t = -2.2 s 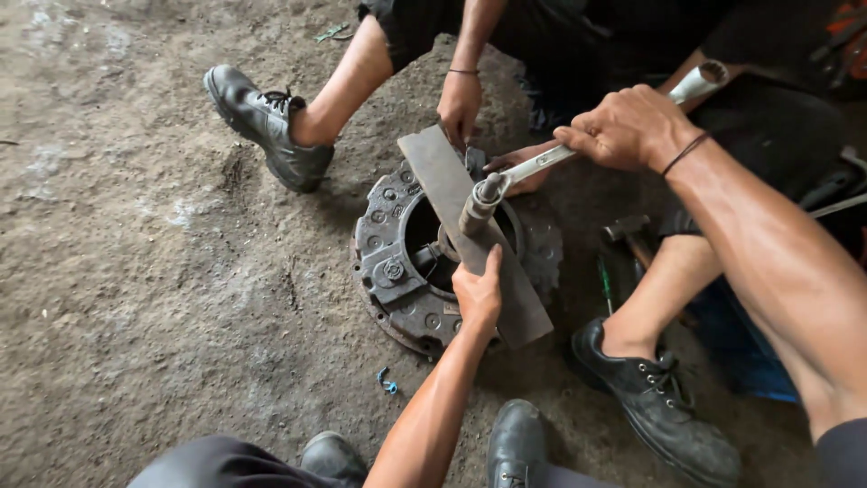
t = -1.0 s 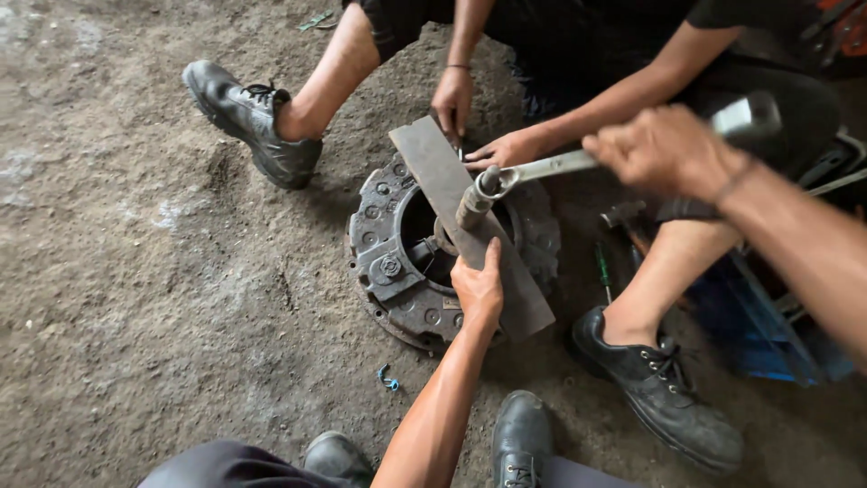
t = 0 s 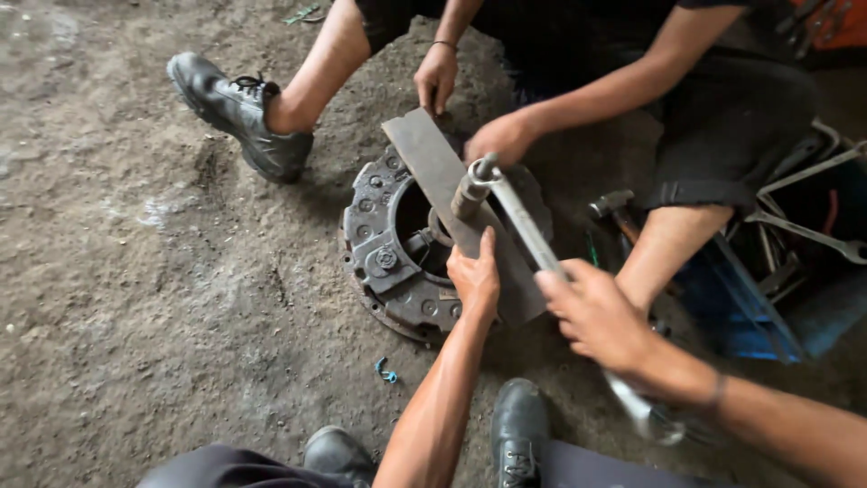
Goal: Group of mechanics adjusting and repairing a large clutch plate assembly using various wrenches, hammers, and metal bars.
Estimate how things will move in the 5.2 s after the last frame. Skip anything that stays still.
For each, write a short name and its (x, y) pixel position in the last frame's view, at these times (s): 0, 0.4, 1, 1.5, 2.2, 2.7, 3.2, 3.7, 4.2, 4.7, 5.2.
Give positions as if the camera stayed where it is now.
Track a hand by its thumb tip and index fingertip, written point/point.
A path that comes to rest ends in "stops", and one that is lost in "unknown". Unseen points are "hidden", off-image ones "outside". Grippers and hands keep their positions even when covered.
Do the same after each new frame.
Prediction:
large ring wrench: (566, 287) (609, 130) (603, 204) (586, 261) (592, 113) (566, 290) (600, 128) (587, 117) (577, 259) (592, 113) (581, 96)
right hand: (547, 278)/(544, 291) (576, 128)/(604, 140) (563, 203)/(591, 201) (582, 256)/(568, 267) (552, 137)/(575, 125) (534, 276)/(546, 283) (571, 128)/(598, 139) (557, 149)/(592, 127) (562, 255)/(575, 261) (568, 107)/(587, 123) (553, 125)/(574, 102)

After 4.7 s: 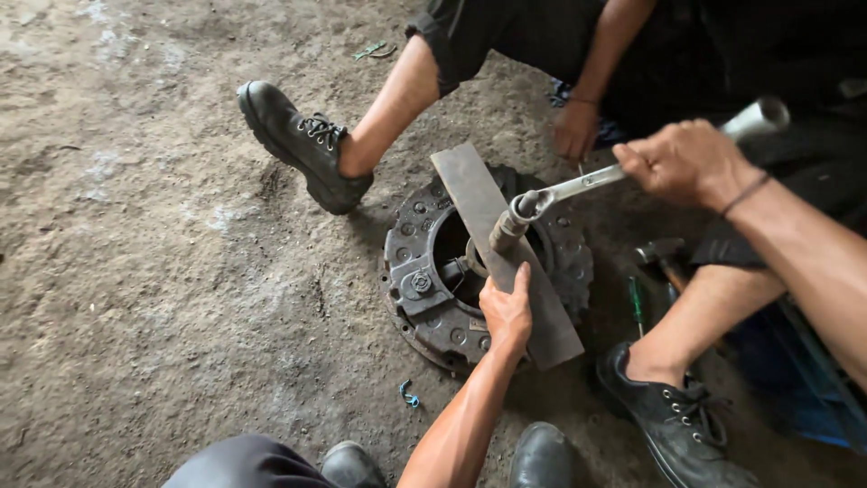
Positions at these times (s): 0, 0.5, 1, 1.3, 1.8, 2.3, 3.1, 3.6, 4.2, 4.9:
large ring wrench: (645, 164) (633, 146) (643, 261) (618, 313) (638, 162) (606, 129) (629, 312) (626, 313) (601, 459) hidden
small ring wrench: hidden hidden hidden hidden hidden hidden hidden (863, 163) (863, 163) (570, 345)
flat metal bar: (507, 255) (506, 254) (498, 258) (495, 258) (502, 255) (503, 251) (497, 249) (501, 248) (495, 244) (493, 234)
left hand: (525, 265)/(514, 269) (525, 264)/(513, 267) (520, 266)/(510, 270) (519, 267)/(509, 269) (522, 265)/(508, 267) (522, 260)/(512, 264) (519, 261)/(508, 264) (521, 260)/(509, 260) (518, 263)/(506, 268) (514, 253)/(500, 257)
right hand: (619, 157)/(639, 173) (601, 173)/(627, 152) (611, 258)/(644, 254) (603, 302)/(619, 312) (620, 157)/(637, 168) (586, 133)/(602, 139) (599, 305)/(640, 284) (610, 298)/(607, 321) outside (551, 357)/(567, 346)

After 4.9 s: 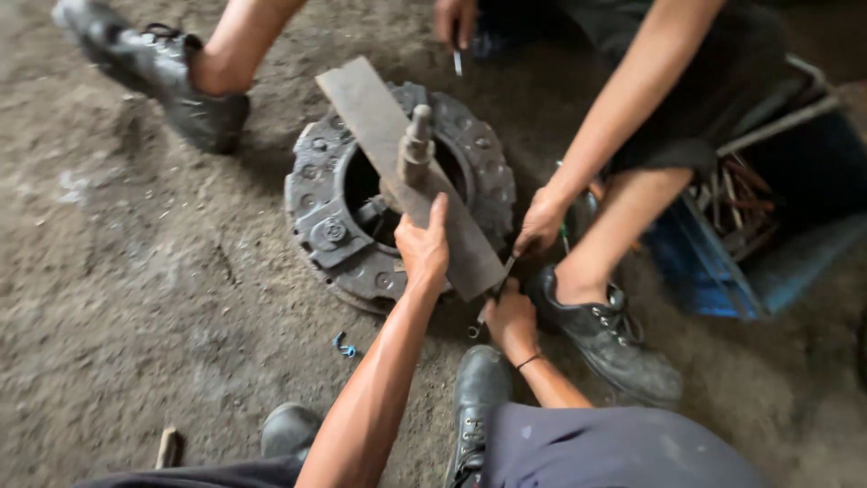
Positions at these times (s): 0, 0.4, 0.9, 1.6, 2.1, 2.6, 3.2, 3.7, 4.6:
small ring wrench: (499, 286) (492, 326) (403, 366) (409, 360) (353, 464) (384, 366) (355, 375) (374, 378) (492, 336)
flat metal bar: (412, 179) (430, 184) stops
left hand: (438, 196)/(425, 203) (382, 200)/(372, 208) (422, 288)/(400, 267) (427, 292)/(412, 252) (446, 262)/(422, 248) (437, 288)/(419, 248) (435, 281)/(417, 243) (435, 282)/(418, 245) (440, 284)/(419, 254)
right hand: (489, 296)/(504, 283) (499, 326)/(496, 328) (452, 384)/(447, 384) (460, 368)/(454, 369) (445, 410)/(428, 402) (425, 344)/(421, 335) (409, 351)/(411, 334) (402, 353)/(386, 369) (480, 332)/(481, 361)

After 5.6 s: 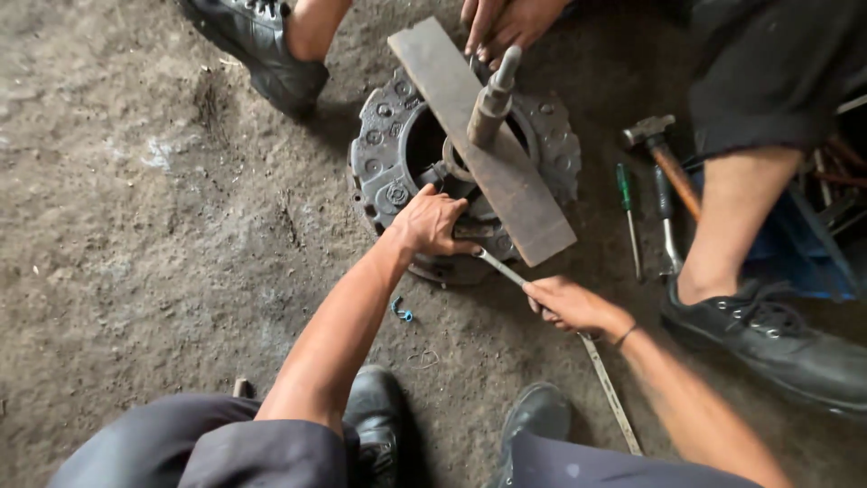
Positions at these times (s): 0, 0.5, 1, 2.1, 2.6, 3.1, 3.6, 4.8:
small ring wrench: (534, 290) (428, 302) (515, 308) (454, 320) (484, 318) (454, 320) (503, 319) (417, 312)
right hand: (524, 290)/(536, 312) (432, 295)/(411, 307) (497, 309)/(510, 326) (451, 323)/(459, 337) (485, 324)/(477, 339) (458, 327)/(449, 332) (498, 316)/(494, 332) (421, 305)/(406, 311)

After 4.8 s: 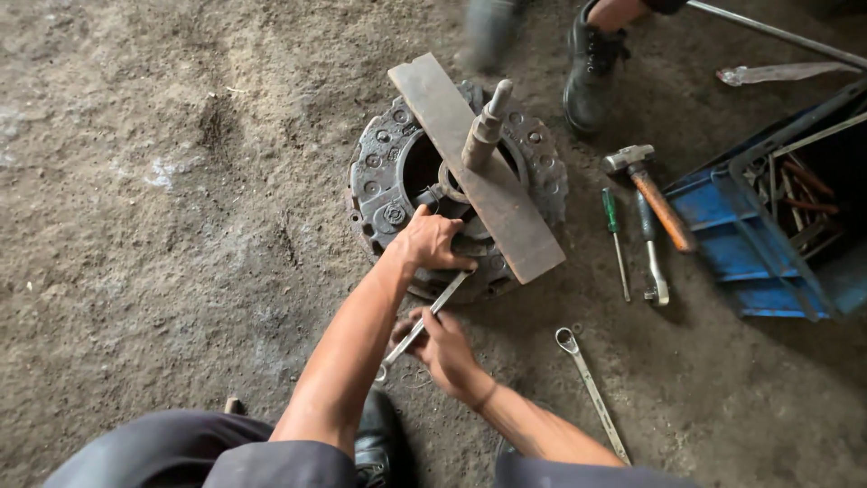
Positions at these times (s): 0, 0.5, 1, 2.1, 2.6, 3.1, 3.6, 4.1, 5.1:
small ring wrench: (424, 320) (539, 283) (499, 333) (514, 354) (518, 350) (538, 354) (593, 337) (642, 298) (553, 180)
flat metal bar: (475, 168) (475, 168) (475, 168) (475, 168) (475, 168) (475, 168) (475, 168) (475, 168) (460, 136)
small metal bolt: hidden hidden hidden hidden (475, 247) (496, 275) hidden hidden hidden
left hand: (471, 275)/(453, 240) (471, 276)/(453, 238) (476, 272)/(452, 239) (467, 248)/(454, 242) (477, 246)/(474, 251) (490, 265)/(486, 271) (518, 325)/(517, 303) (468, 269)/(439, 257) (544, 277)/(554, 245)
right hand: (427, 313)/(413, 319) (540, 291)/(541, 290) (500, 333)/(494, 347) (515, 357)/(501, 366) (521, 354)/(506, 362) (519, 348)/(517, 356) (568, 328)/(560, 341) (620, 304)/(624, 309) (554, 173)/(547, 192)

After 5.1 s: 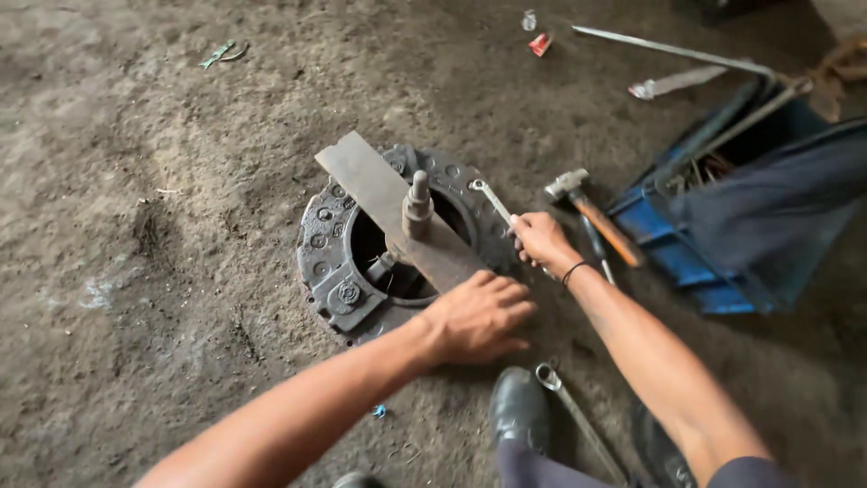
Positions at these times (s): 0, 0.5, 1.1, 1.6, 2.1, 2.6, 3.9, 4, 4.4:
small ring wrench: (515, 225) (516, 230) (520, 223) (535, 222) (540, 194) (535, 199) (511, 239) (521, 230) (541, 193)
flat metal bar: (413, 233) (426, 224) (429, 226) (427, 225) (424, 232) (422, 229) (428, 245) stops
left hand: (523, 344)/(527, 308) (553, 329)/(527, 310) (548, 312)/(539, 307) (547, 314)/(535, 310) (551, 304)/(530, 299) (506, 220)/(488, 219) (507, 256)/(492, 255) (507, 259)/(491, 256) (508, 269)/(490, 265)
right hand: (514, 219)/(512, 237) (511, 215)/(511, 234) (520, 244)/(526, 215) (535, 234)/(538, 208) (523, 199)/(520, 184) (517, 187)/(520, 194) (514, 264)/(507, 228) (530, 248)/(517, 220) (547, 205)/(547, 194)

